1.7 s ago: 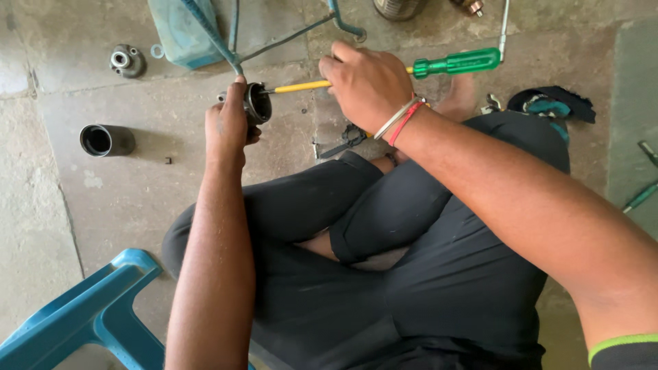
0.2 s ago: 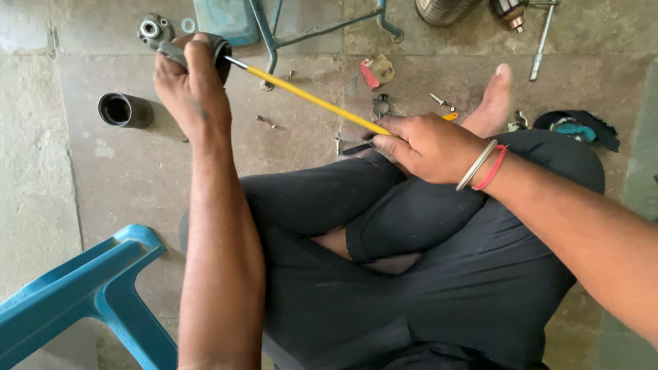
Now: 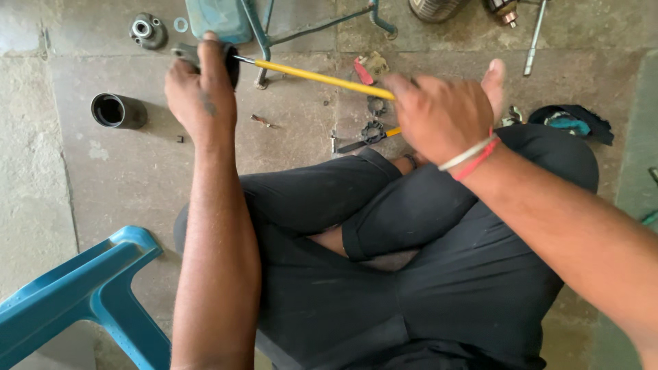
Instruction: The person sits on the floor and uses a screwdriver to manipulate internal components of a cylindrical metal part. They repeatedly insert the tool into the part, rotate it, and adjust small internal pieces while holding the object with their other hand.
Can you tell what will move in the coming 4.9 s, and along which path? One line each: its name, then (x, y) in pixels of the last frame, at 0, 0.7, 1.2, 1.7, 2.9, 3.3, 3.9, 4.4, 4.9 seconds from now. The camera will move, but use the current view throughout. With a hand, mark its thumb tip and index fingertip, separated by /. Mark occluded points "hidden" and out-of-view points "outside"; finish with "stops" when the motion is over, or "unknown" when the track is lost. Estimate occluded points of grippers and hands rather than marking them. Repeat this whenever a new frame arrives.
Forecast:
long screwdriver with yellow shaft and green handle: (355, 87) (400, 67) (421, 61) (426, 63) (449, 45) (414, 67) (351, 89) stops
cylindrical silver metal motor housing: (218, 65) (272, 94) (282, 94) (282, 96) (286, 91) (274, 82) (293, 77) (299, 63) (300, 60)
silver square-headed bolt: (333, 142) (333, 142) (333, 142) (333, 142) (333, 142) (333, 142) (333, 142) (336, 94) (312, 68)
left hand: (206, 39)/(224, 67) (263, 66)/(271, 95) (275, 66)/(280, 94) (275, 66)/(282, 98) (304, 91)/(279, 82) (265, 59)/(272, 76) (259, 58)/(287, 62) (264, 65)/(296, 33) (281, 94)/(298, 26)
right hand: (388, 104)/(394, 89) (385, 83)/(393, 71) (393, 88)/(397, 60) (385, 91)/(391, 67) (408, 67)/(414, 60) (428, 78)/(425, 72) (339, 152)/(335, 130) (348, 81)/(351, 68) (329, 53)/(334, 42)

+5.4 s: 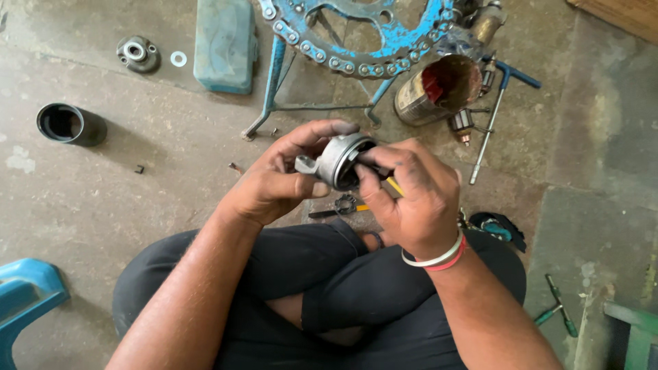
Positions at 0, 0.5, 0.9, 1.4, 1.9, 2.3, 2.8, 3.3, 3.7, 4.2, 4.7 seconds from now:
cylindrical silver metal motor housing: (342, 161) (339, 169) (337, 170) (334, 164) (325, 167) (308, 228) (279, 261) (278, 267) (279, 267) (279, 280) (300, 266)
silver square-headed bolt: (354, 157) (349, 170) (349, 164) (343, 162) (355, 165) (376, 221) (418, 235) (426, 239) (410, 244) hidden hidden
left hand: (320, 192)/(349, 129) (317, 206)/(343, 135) (318, 204)/(348, 136) (312, 195)/(343, 126) (315, 218)/(321, 119) (334, 272)/(343, 176) (296, 309)/(300, 230) (302, 278)/(289, 218) (315, 252)/(291, 212) (296, 270)/(316, 251) (333, 234)/(296, 187)
right hand: (363, 167)/(374, 153) (362, 176)/(366, 157) (360, 181)/(359, 163) (350, 186)/(345, 171) (350, 209)/(347, 190) (365, 228)/(355, 210) (387, 230)/(375, 217) (371, 211)/(361, 197) (366, 196)/(357, 182) (363, 198)/(357, 184) (367, 190)/(361, 175)

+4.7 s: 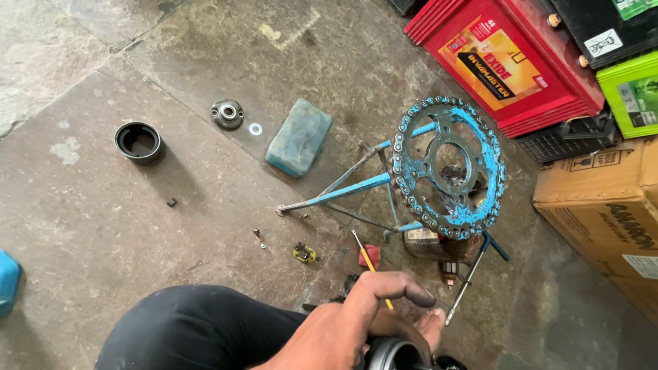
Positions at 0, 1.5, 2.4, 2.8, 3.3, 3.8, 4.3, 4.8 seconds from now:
cylindrical silver metal motor housing: (393, 356) (382, 323) (375, 321) (374, 316) (378, 306) (389, 273) (388, 266) (351, 195)
silver square-headed bolt: hidden (395, 330) (391, 321) (396, 325) (391, 314) (391, 298) (391, 293) (356, 219)
left hand: (428, 337)/(403, 288) (402, 354)/(425, 270) (397, 364)/(423, 272) outside/(382, 309) (391, 363)/(392, 301) (383, 312)/(386, 283) (385, 306)/(389, 277) (349, 217)/(349, 165)
right hand: (390, 292)/(387, 276) (398, 339)/(416, 330) (392, 316)/(401, 299) (397, 318)/(393, 306) (401, 319)/(378, 307) (403, 305)/(391, 303) (408, 301)/(391, 293) (324, 273)/(323, 261)

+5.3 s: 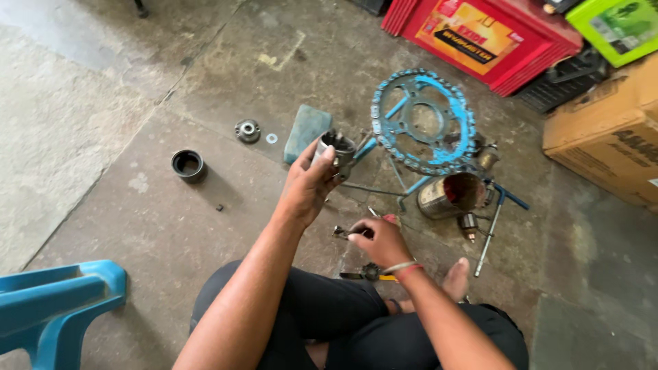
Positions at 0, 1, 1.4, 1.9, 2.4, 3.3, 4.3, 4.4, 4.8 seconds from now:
cylindrical silver metal motor housing: (336, 150) (386, 227) (387, 229) (393, 237) (398, 242) (382, 239) stops
round yellow and black brush plate: (344, 232) (456, 227) (462, 234) (460, 240) (461, 243) (430, 239) (407, 241) stops
silver square-headed bolt: (355, 206) (368, 248) (375, 252) (383, 257) (392, 262) hidden hidden hidden hidden
left hand: (330, 152)/(334, 134) (373, 245)/(389, 209) (377, 251)/(391, 209) (383, 257)/(398, 219) (388, 261)/(404, 221) (374, 237)/(387, 224) stops
right hand: (353, 238)/(355, 232) (417, 249)/(422, 240) (419, 250)/(426, 220) (424, 248)/(422, 233) (424, 248)/(433, 234) (401, 246)/(407, 238) (387, 246)/(395, 230) stops

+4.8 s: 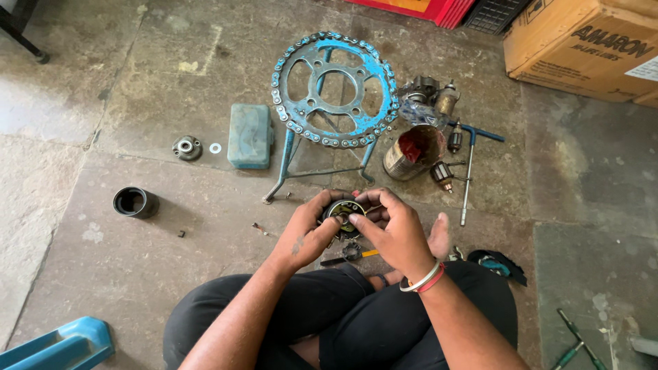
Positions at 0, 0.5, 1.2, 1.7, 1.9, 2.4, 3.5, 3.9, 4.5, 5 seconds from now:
cylindrical silver metal motor housing: (343, 218) (301, 187) (299, 187) (301, 194) (318, 204) (336, 226) (342, 237) stops
round yellow and black brush plate: (344, 217) (303, 188) (301, 189) (302, 195) (318, 205) hidden hidden (339, 232) stops
silver square-headed bolt: hidden (293, 214) (291, 214) (287, 219) (301, 226) hidden hidden hidden hidden hidden
small dark screw: hidden hidden (315, 219) (363, 206) hidden hidden hidden hidden hidden hidden
left hand: (338, 218)/(345, 199) (291, 186)/(298, 169) (285, 179)/(297, 169) (284, 174)/(305, 172) (305, 182)/(316, 182) (332, 195)/(336, 208) (332, 198)/(354, 209) (324, 191)/(353, 203) (328, 195)/(354, 205) (333, 198)/(354, 208)
right hand: (353, 219)/(356, 199) (320, 231)/(319, 225) (315, 224)/(315, 216) (372, 205)/(368, 200) (359, 211)/(360, 198) (352, 232)/(350, 224) (348, 241)/(348, 229) (347, 243)/(347, 234) (350, 246)/(354, 239) (353, 247)/(354, 242)

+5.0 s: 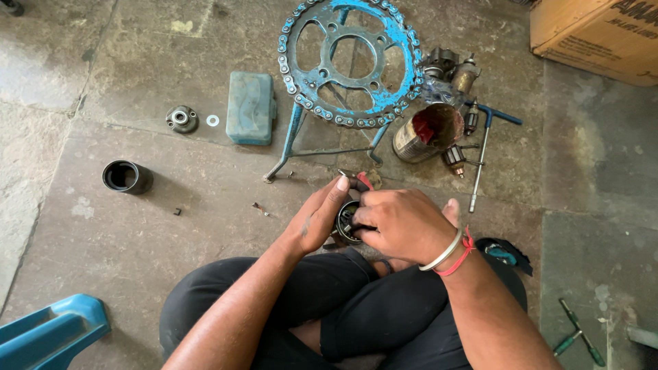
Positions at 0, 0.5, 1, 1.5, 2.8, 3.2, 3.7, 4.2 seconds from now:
cylindrical silver metal motor housing: (351, 221) (351, 219) (352, 214) (353, 218) (255, 145) (256, 146) (264, 148) (264, 150)
round yellow and black brush plate: (349, 219) (349, 217) (350, 213) (351, 217) (256, 148) (257, 149) (264, 151) (264, 151)
left hand: (343, 181)/(362, 192) (341, 178)/(361, 188) (338, 174)/(361, 185) (341, 179)/(359, 184) (201, 130)/(250, 128) (201, 128)/(251, 128) (208, 129)/(260, 128) (210, 128)/(261, 129)
right hand: (361, 233)/(363, 228) (359, 232)/(363, 224) (361, 227)/(362, 217) (362, 229)/(360, 220) (308, 177)/(307, 173) (311, 185)/(312, 178) (301, 188)/(302, 179) (303, 183)/(302, 177)

